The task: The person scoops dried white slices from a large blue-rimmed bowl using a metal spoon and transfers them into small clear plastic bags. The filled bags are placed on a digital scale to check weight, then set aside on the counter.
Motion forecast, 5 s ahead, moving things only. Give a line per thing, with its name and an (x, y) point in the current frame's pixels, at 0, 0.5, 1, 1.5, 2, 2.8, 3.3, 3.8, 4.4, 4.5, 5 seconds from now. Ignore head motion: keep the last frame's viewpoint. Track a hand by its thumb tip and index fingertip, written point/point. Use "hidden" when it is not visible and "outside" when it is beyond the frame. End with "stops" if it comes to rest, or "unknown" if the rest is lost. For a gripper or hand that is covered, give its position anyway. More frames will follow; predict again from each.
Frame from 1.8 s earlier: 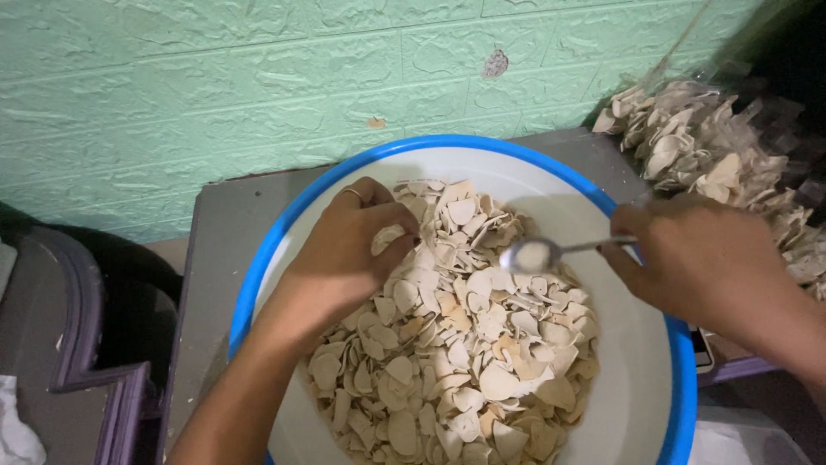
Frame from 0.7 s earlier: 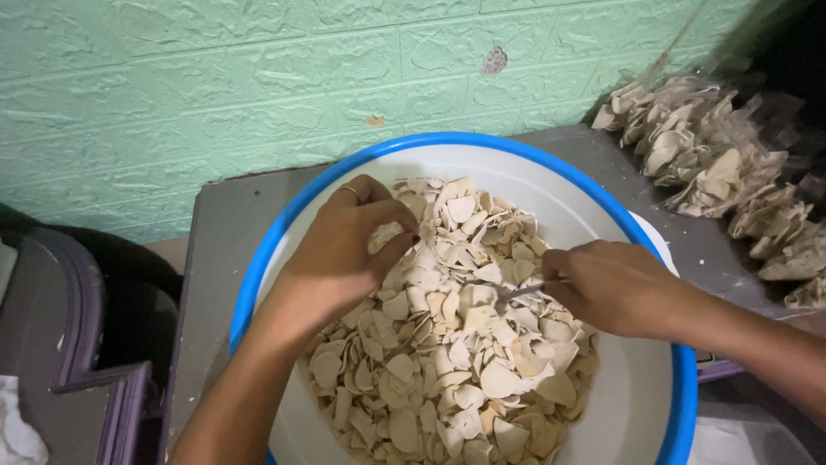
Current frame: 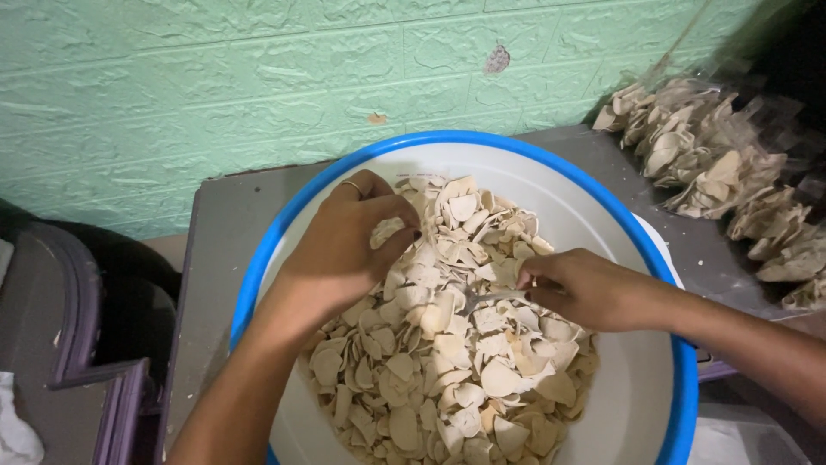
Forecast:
metal spoon: (475, 301) (467, 312) (520, 241) (477, 223) (471, 217) (491, 288) (501, 279) (500, 272) (500, 262) (503, 262) (507, 253)
small clear plastic bag of slices: (399, 226) (399, 225) (407, 238) (427, 250) (423, 251) (402, 216) (401, 213) (402, 210) (400, 212) (401, 211) (411, 235)
left hand: (414, 236)/(420, 230) (415, 233)/(420, 227) (422, 246)/(429, 243) (436, 266)/(443, 258) (428, 264)/(437, 258) (414, 226)/(419, 219) (413, 222)/(419, 218) (406, 217)/(414, 217) (403, 217)/(412, 216) (404, 218)/(412, 217) (419, 241)/(428, 242)
right hand: (528, 293)/(521, 297) (522, 302)/(517, 309) (591, 236)/(581, 245) (519, 207)/(530, 211) (530, 177)/(547, 220) (535, 280)/(550, 288) (540, 274)/(555, 286) (543, 271)/(540, 265) (551, 261)/(545, 255) (558, 260)/(551, 255) (559, 259)/(558, 257)

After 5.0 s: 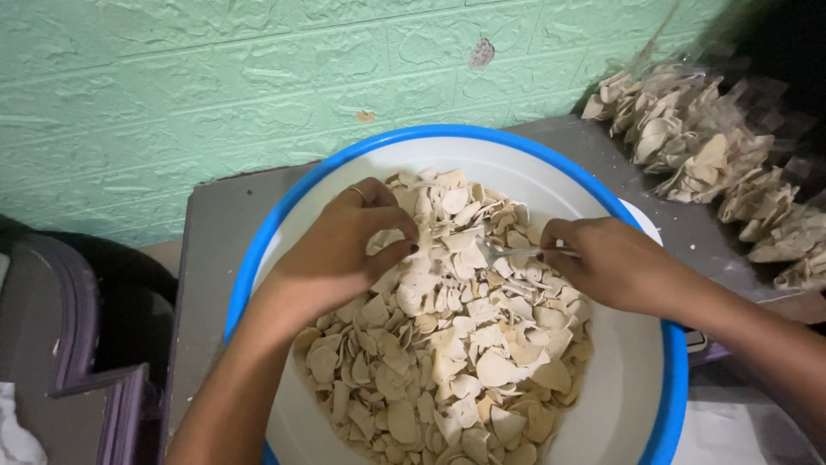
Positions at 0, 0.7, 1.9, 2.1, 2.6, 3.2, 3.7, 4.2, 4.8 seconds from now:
metal spoon: (497, 252) (504, 197) (425, 203) (421, 198) (485, 73) (524, 237) (478, 261) (474, 256) (466, 238)
small clear plastic bag of slices: (398, 239) (409, 234) (448, 226) (467, 219) (414, 195) (387, 180) (384, 176) (380, 171) (381, 165)
left hand: (406, 244)/(415, 245) (414, 252)/(425, 253) (443, 243)/(440, 207) (442, 260)/(409, 148) (436, 240)/(430, 194) (421, 213)/(393, 164) (415, 208)/(381, 157) (410, 199)/(381, 160) (411, 200)/(378, 153)
right hand: (548, 256)/(548, 254) (555, 185)/(583, 182) (486, 216)/(470, 212) (475, 188)/(464, 196) (535, 127)/(527, 130) (559, 225)/(575, 225) (517, 254)/(531, 264) (513, 246)/(537, 264) (508, 232)/(520, 247)

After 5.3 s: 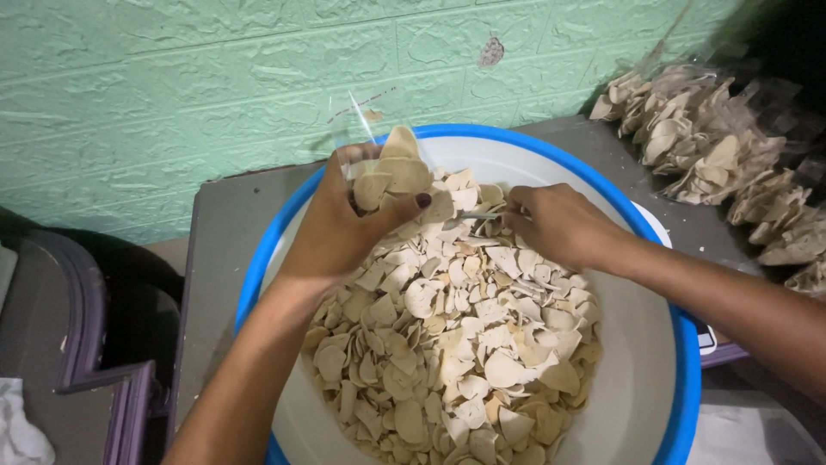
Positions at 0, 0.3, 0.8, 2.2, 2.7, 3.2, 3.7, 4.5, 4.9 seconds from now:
metal spoon: (465, 216) (470, 215) (531, 194) (530, 251) (520, 299) (522, 297) (527, 288) (519, 179) (506, 199)
small clear plastic bag of slices: (388, 167) (386, 166) (395, 186) (392, 180) (391, 184) (395, 181) (403, 187) (433, 217) (429, 221)
left hand: (419, 199)/(382, 154) (418, 205)/(384, 153) (428, 223)/(400, 175) (420, 201)/(395, 163) (422, 223)/(407, 178) (423, 205)/(413, 183) (439, 224)/(418, 175) (447, 264)/(430, 196) (448, 265)/(433, 199)
right hand: (504, 215)/(513, 230) (512, 216)/(520, 230) (596, 190)/(597, 198) (587, 261)/(582, 270) (576, 285)/(579, 300) (579, 281)/(583, 299) (582, 278)/(584, 293) (571, 179)/(600, 177) (552, 199)/(577, 193)

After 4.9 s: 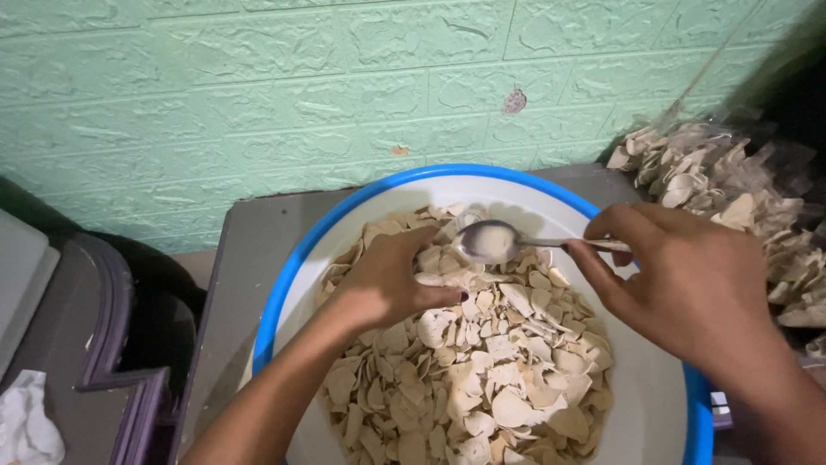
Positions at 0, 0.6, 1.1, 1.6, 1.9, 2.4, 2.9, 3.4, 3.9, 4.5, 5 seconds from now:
metal spoon: (521, 242) (532, 244) (569, 197) (548, 170) (468, 189) (647, 190) (816, 191) (639, 245) (698, 226) (700, 227) (695, 220)
small clear plastic bag of slices: (447, 256) (448, 253) (430, 224) (441, 236) (444, 240) (577, 213) (696, 265) (630, 297) stops
left hand: (462, 300)/(451, 236) (457, 294)/(449, 244) (463, 277)/(441, 212) (463, 287)/(456, 208) (466, 293)/(451, 197) (444, 298)/(452, 215) (404, 305)/(421, 257) (389, 314)/(410, 266) stops
right hand: (566, 245)/(591, 241) (590, 245)/(603, 243) (643, 216)/(658, 216) (573, 219)/(569, 248) (462, 268)/(470, 239) (623, 218)/(624, 198) (738, 264)/(728, 253) (648, 282)/(640, 301) (716, 270)/(693, 274) (706, 274)/(698, 273) (642, 264)/(646, 272)

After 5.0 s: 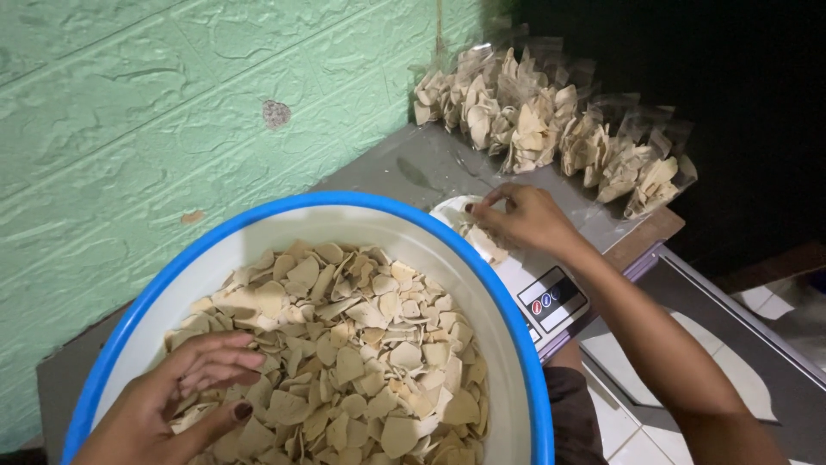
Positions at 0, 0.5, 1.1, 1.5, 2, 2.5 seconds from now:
metal spoon: (500, 143) (494, 138) (352, 203) (160, 290) (254, 315) (286, 340)
small clear plastic bag of slices: (483, 235) (475, 209) (316, 231) (194, 346) (225, 358) (241, 363)
left hand: (245, 406)/(252, 339) (249, 396)/(259, 336) (230, 398)/(207, 320) (224, 386)/(219, 334) (247, 410)/(230, 336) (260, 427)/(250, 360)
right hand: (475, 206)/(487, 208) (498, 185)/(495, 188) (359, 177)/(360, 184) (255, 300)/(242, 305) (297, 291)/(299, 286) (322, 312)/(320, 303)

